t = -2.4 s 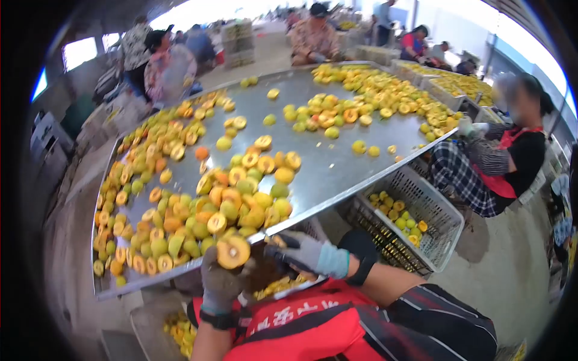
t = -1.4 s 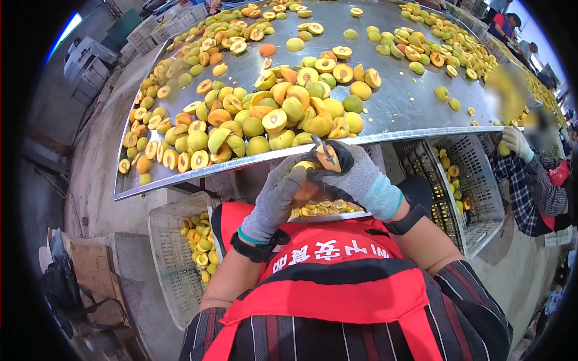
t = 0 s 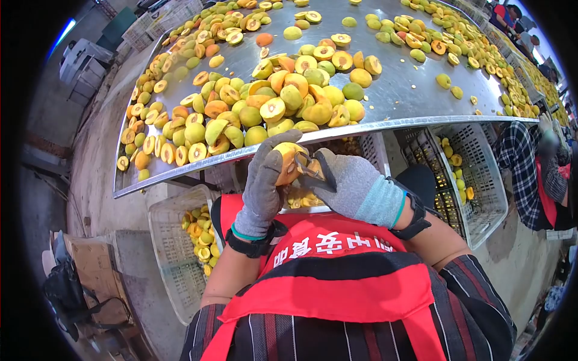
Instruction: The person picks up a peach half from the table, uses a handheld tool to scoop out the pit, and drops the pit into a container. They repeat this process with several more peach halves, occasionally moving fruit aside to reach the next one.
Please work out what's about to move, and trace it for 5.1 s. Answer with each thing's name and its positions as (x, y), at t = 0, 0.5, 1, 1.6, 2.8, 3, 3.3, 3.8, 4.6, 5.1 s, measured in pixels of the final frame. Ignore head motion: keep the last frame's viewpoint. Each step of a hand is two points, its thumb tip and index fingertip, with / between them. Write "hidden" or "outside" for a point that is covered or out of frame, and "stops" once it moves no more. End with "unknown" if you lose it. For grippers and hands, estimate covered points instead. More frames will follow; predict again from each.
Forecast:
wooden-handled pitting tool: (313, 169) (305, 177) (311, 181) (336, 192) (331, 179) (327, 181) (335, 183) (352, 193) (314, 173) (310, 189)
orange-yellow peach half: (288, 162) (294, 164) (302, 163) (313, 146) hidden hidden hidden hidden hidden hidden
pale yellow peach half: (216, 131) (216, 131) (216, 131) (216, 131) (243, 128) (281, 145) (281, 153) (281, 158) (291, 167) (294, 167)
left hand: (271, 152)/(294, 135) (275, 143)/(300, 137) (305, 145)/(315, 142) (296, 123)/(328, 125) (214, 125)/(243, 112) (246, 142)/(272, 128) (248, 146)/(277, 133) (249, 154)/(287, 143) (276, 161)/(299, 148) (295, 158)/(310, 151)
right hand: (310, 186)/(315, 168) (300, 193)/(298, 172) (298, 202)/(297, 194) (319, 171)/(316, 188) (324, 149)/(312, 177) (309, 154)/(305, 169) (314, 167)/(313, 173) (343, 170)/(333, 187) (307, 193)/(304, 177) (300, 208)/(295, 198)

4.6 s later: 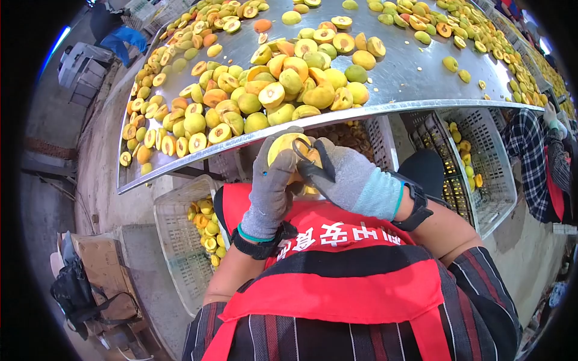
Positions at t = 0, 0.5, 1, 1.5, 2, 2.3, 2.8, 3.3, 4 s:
wooden-handled pitting tool: (313, 159) (311, 176) (319, 166) (315, 170) (333, 184) (361, 164) (363, 165) (354, 175) (322, 148)
pale yellow peach half: (289, 153) (292, 154) (298, 138) (301, 142) (310, 140) (281, 149) (213, 169) hidden hidden
green-skinned peach half: (233, 123) (233, 123) (233, 123) (233, 123) (233, 123) (233, 123) (233, 123) (257, 134) (301, 156)
left hand: (271, 148)/(297, 133) (292, 144)/(308, 135) (300, 130)/(306, 123) (300, 125)/(308, 122) (301, 125)/(321, 121) (245, 128)/(281, 119) (190, 168)/(206, 155) (246, 119)/(225, 112) (284, 141)/(304, 125)
right hand: (306, 181)/(304, 164) (300, 196)/(295, 186) (297, 179)/(304, 182) (299, 193)/(303, 195) (305, 176)/(302, 183) (339, 145)/(338, 158) (349, 151)/(351, 162) (341, 172)/(337, 169) (305, 153)/(312, 138)

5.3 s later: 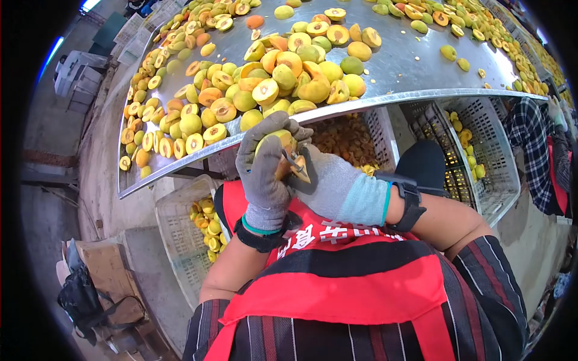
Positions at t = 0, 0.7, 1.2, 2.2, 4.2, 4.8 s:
wooden-handled pitting tool: (301, 169) (303, 166) (304, 160) (323, 179) (381, 169) (376, 172)
green-skinned peach half: (276, 150) (277, 144) (294, 142) (298, 143) (185, 211) hidden
left hand: (271, 140)/(284, 117) (278, 134)/(285, 111) (290, 118)/(307, 112) (298, 122)/(315, 118) (180, 199)/(173, 192) (255, 122)/(237, 119)
right hand: (289, 183)/(291, 163) (291, 184)/(288, 175) (289, 178)/(291, 169) (292, 177)/(303, 189) (365, 150)/(359, 159) (361, 157)/(356, 164)

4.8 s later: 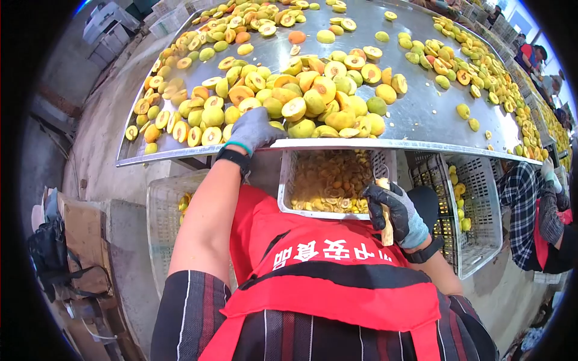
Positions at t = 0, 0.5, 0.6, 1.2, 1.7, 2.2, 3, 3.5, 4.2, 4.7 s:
wooden-handled pitting tool: (385, 206) (359, 188) (345, 174) (331, 184) (343, 171) (325, 176) (329, 177) (328, 185) stops
yellow-green peach half: (275, 127) (293, 139) (300, 151) (295, 164) (298, 165) (309, 166) (316, 164) (319, 165) (324, 168) (337, 155)
left hand: (281, 134)/(263, 126) (261, 128)/(294, 119) (268, 134)/(303, 125) (262, 139)/(308, 140) (268, 141)/(314, 148) (296, 166)/(312, 152) (294, 144)/(319, 144) (318, 161)/(318, 147) (312, 145)/(324, 145) (322, 142)/(325, 140)
right hand: (375, 190)/(368, 195) (343, 181)/(342, 179) (328, 180)/(332, 173) (317, 194)/(321, 190) (329, 181)/(330, 167) (315, 200)/(318, 180) (315, 189)/(316, 175) (314, 192)/(316, 184) (312, 191)/(318, 195) (319, 190)/(317, 198)

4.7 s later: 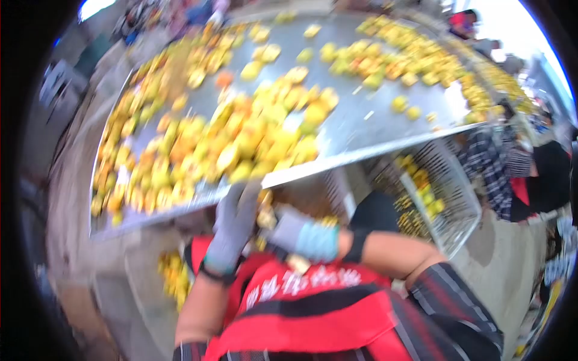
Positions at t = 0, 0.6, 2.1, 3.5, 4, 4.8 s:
wooden-handled pitting tool: (271, 224) (280, 224) (274, 220) (285, 242) (277, 227) (274, 235)
yellow-green peach half: (264, 199) (260, 196) (257, 191) (257, 209) (265, 206) (260, 207)
left hand: (252, 188)/(257, 184) (247, 190)/(259, 176) (252, 184)/(258, 174) (243, 206)/(262, 186) (262, 188)/(271, 192) (242, 199)/(262, 187)
right hand: (262, 232)/(262, 239) (261, 239)/(265, 242) (256, 225)/(254, 225) (262, 241)/(265, 245) (264, 240)/(265, 236) (263, 249)/(263, 250)

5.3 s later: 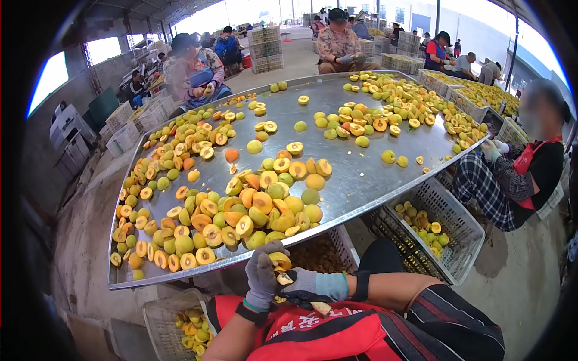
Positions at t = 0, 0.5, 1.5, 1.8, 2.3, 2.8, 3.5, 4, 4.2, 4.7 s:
wooden-handled pitting tool: (292, 284) (307, 286) (308, 283) (314, 277) (312, 282) (285, 273) (277, 272) (278, 279) stops
yellow-green peach half: (279, 263) (285, 263) (254, 261) (237, 275) hidden hidden hidden hidden hidden hidden
yellow peach half: (205, 256) (205, 256) (205, 256) (205, 256) (205, 256) (241, 260) (254, 270) (266, 270) (264, 275) (269, 272)
left hand: (264, 258)/(280, 248) (270, 255)/(289, 249) (217, 255)/(251, 243) (205, 270)/(232, 259) (204, 257)/(191, 255) (242, 260)/(234, 247) (248, 278)/(252, 255) (256, 262)/(267, 258) (258, 261)/(273, 259) (262, 260)/(277, 258)
right hand: (287, 304)/(287, 300) (291, 286)/(287, 288) (299, 267)/(304, 290) (305, 252)/(301, 276) (301, 270)/(300, 285) (276, 278)/(280, 279) (272, 283)/(277, 277) (275, 290)/(275, 281) (274, 292)/(276, 295) (276, 293)/(277, 285)

